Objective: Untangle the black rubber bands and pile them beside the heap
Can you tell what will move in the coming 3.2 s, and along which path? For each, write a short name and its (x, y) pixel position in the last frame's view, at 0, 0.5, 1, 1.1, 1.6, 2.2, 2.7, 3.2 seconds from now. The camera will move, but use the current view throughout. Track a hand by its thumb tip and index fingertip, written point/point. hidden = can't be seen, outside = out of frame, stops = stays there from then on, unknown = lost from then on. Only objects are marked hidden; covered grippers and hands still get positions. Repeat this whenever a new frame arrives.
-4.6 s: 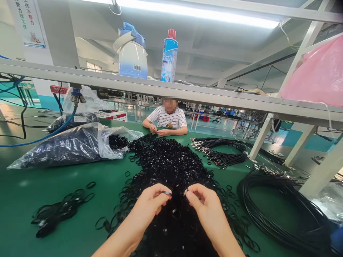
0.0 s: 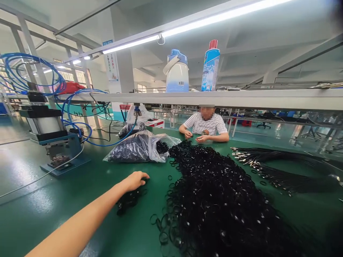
black rubber band: hidden hidden (215, 197) (238, 207) (257, 214) (245, 214) (240, 215) (237, 204)
left hand: (149, 180)/(149, 176) (151, 187)/(149, 186) (208, 195)/(201, 198) (230, 205)/(222, 209) (245, 213)/(245, 213) (234, 208)/(238, 207) (234, 220)/(233, 211) (228, 203)/(223, 202)

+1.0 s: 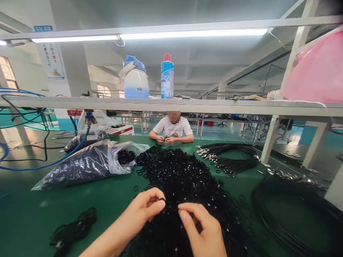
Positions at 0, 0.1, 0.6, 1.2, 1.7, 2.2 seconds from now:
black rubber band: (161, 201) (175, 204) (189, 206) (187, 209) (185, 211) (180, 202)
left hand: (165, 200)/(160, 205) (182, 204)/(177, 209) (193, 207)/(196, 206) (187, 205)/(192, 202) (189, 216)/(189, 208) (184, 202)/(180, 202)
right hand: (188, 209)/(180, 206) (190, 208)/(184, 204) (193, 208)/(190, 207) stops

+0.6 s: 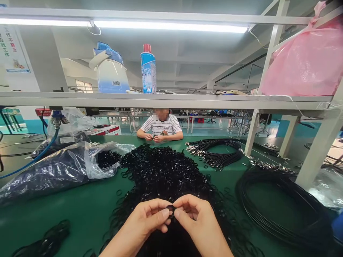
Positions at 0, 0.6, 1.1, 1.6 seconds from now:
black rubber band: (170, 209) (169, 212) (167, 214) (162, 206)
left hand: (173, 209)/(178, 208) (168, 208)/(175, 204) (171, 219)/(171, 210) (165, 205)/(162, 205)

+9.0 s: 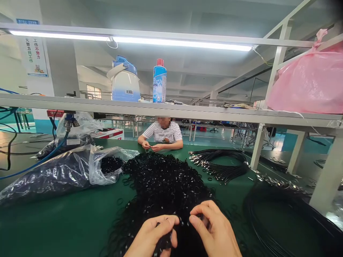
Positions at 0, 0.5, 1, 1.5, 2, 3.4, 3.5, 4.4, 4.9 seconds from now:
small bunch of black rubber bands: (163, 243) (165, 246) (167, 251) (163, 248) (166, 250) (165, 253) (163, 251) (161, 253) outside
left hand: (177, 215)/(178, 229) (180, 215)/(184, 230) (184, 222)/(180, 235) (178, 217)/(179, 225) (181, 218)/(178, 229) (180, 218)/(176, 234) (176, 212)/(172, 231) (179, 217)/(178, 226) (184, 231)/(189, 234)
right hand: (193, 215)/(191, 220) (190, 221)/(188, 230) (186, 227)/(184, 231) (200, 217)/(198, 220) (192, 222)/(190, 226) (189, 227)/(185, 229) (188, 225)/(186, 225) (187, 223)/(187, 221) (187, 231)/(182, 224)

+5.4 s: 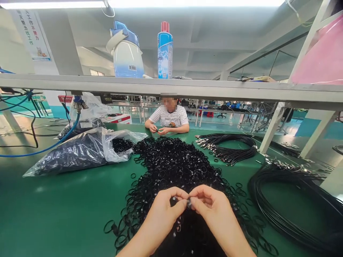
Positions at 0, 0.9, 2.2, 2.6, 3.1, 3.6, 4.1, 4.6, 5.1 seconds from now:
small bunch of black rubber bands: (176, 227) (177, 224) (166, 224) (175, 224) (169, 216) (176, 224) (170, 216) (174, 220) (170, 221)
left hand: (188, 200)/(191, 201) (181, 198)/(183, 194) (183, 191)/(186, 191) (188, 198)/(189, 206) (184, 192)/(181, 199) (191, 201)/(193, 199) (183, 193)/(186, 198) (182, 185)/(192, 195) (191, 199)/(190, 205)
right hand: (192, 198)/(188, 198) (189, 205)/(191, 212) (174, 248)/(176, 250) (194, 200)/(191, 202) (207, 192)/(202, 196) (197, 199)/(190, 204) (218, 188)/(208, 186) (189, 208)/(180, 210) (195, 196)/(189, 198)

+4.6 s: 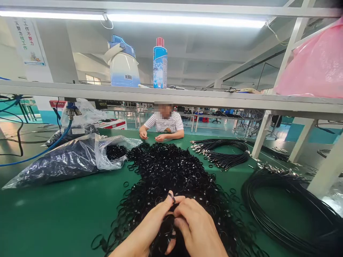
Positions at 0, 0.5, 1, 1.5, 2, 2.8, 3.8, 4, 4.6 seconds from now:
small bunch of black rubber bands: (167, 231) (163, 232) (162, 231) (165, 229) (164, 230) (165, 229) (165, 229) (164, 227) (159, 232)
left hand: (175, 193)/(186, 204) (184, 207)/(183, 214) (181, 204)/(184, 206) (180, 201)/(175, 200) (177, 203)/(177, 200) (176, 200)/(181, 197) (177, 193)/(183, 215) (183, 202)/(182, 214) (179, 197)/(182, 203)
right hand: (183, 217)/(174, 219) (189, 205)/(183, 206) (195, 200)/(188, 196) (187, 203)/(187, 211) (198, 199)/(188, 195) (199, 197)/(188, 199) (182, 209)/(178, 210) (187, 206)/(183, 203) (192, 206)/(187, 196)

